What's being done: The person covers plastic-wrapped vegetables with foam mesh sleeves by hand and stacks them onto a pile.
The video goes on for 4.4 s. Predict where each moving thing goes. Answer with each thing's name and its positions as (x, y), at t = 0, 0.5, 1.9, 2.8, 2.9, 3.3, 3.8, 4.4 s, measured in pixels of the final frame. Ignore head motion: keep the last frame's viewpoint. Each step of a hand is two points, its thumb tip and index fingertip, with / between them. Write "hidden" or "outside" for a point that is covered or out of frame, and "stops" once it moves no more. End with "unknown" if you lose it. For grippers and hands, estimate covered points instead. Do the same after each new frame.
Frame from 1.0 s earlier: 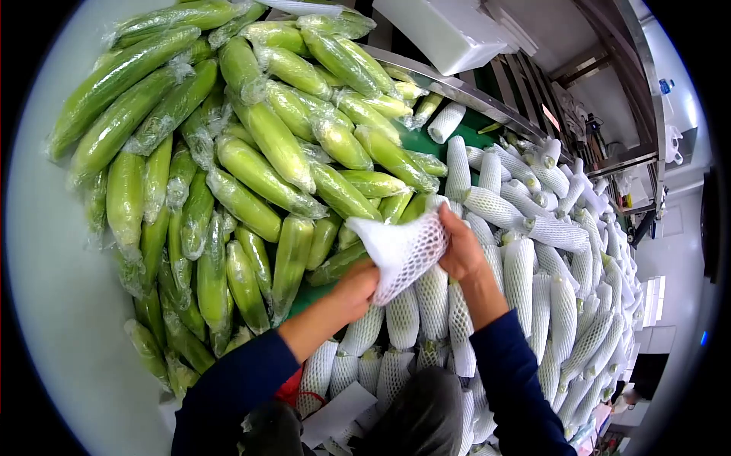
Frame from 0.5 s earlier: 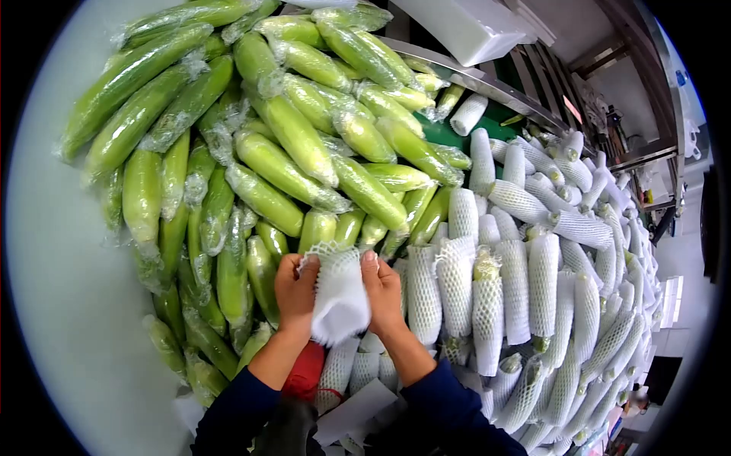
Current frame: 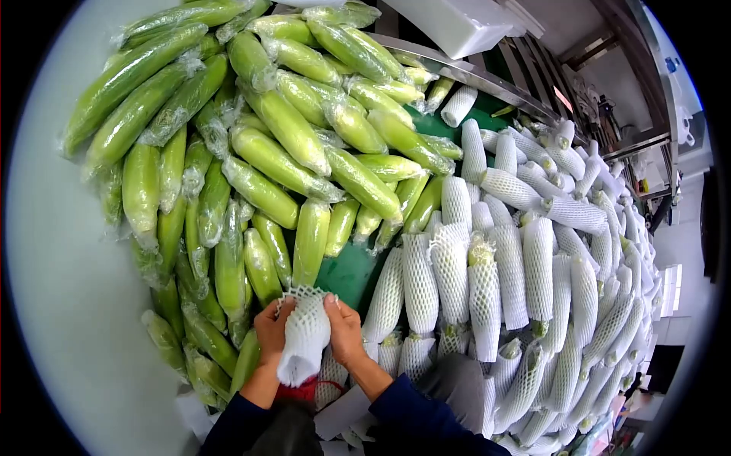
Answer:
white foam mesh sleeve: (304, 335) (393, 307) hidden hidden hidden hidden hidden hidden
plastic-wrapped green vegetable: (305, 325) (396, 303) hidden hidden hidden hidden hidden hidden
white foam mesh sleeve: hidden hidden (326, 370) (298, 402) (294, 402) (264, 373) (261, 383) (240, 416)
plastic-wrapped green vegetable: (246, 363) (246, 363) (246, 363) (246, 363) (246, 363) (246, 363) (251, 372) (244, 403)
left hand: (291, 301)/(296, 306) (329, 312)/(322, 290) (239, 418)/(232, 410) (281, 360)/(273, 358) (262, 357)/(256, 354) (255, 375)/(261, 373) (230, 379)/(237, 382) (213, 399)/(225, 402)
right hand: (329, 297)/(316, 307) (390, 298)/(362, 287) (333, 382)/(331, 387) (300, 334)/(287, 352) (286, 342)/(282, 361) (255, 333)/(254, 333) (256, 343)/(264, 348) (231, 376)/(240, 382)

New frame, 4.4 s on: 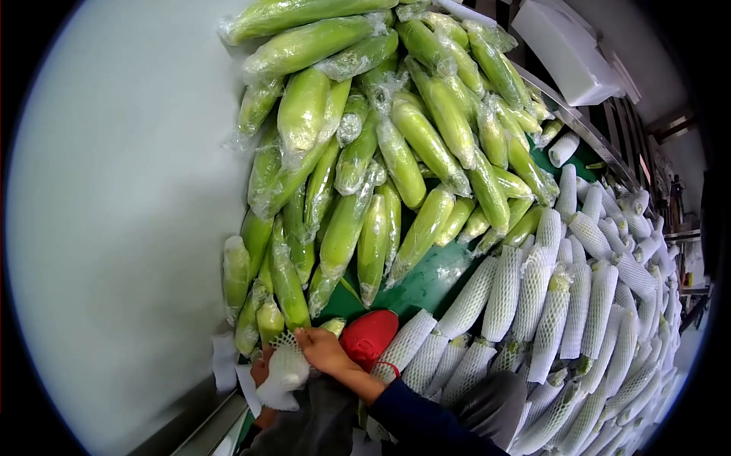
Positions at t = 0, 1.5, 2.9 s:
white foam mesh sleeve: (283, 374) (648, 356) hidden
plastic-wrapped green vegetable: (287, 363) (646, 356) hidden
left hand: (263, 348)/(273, 355) (470, 370)/(452, 364) unknown
right hand: (294, 331)/(298, 340) (653, 311)/(640, 318) unknown

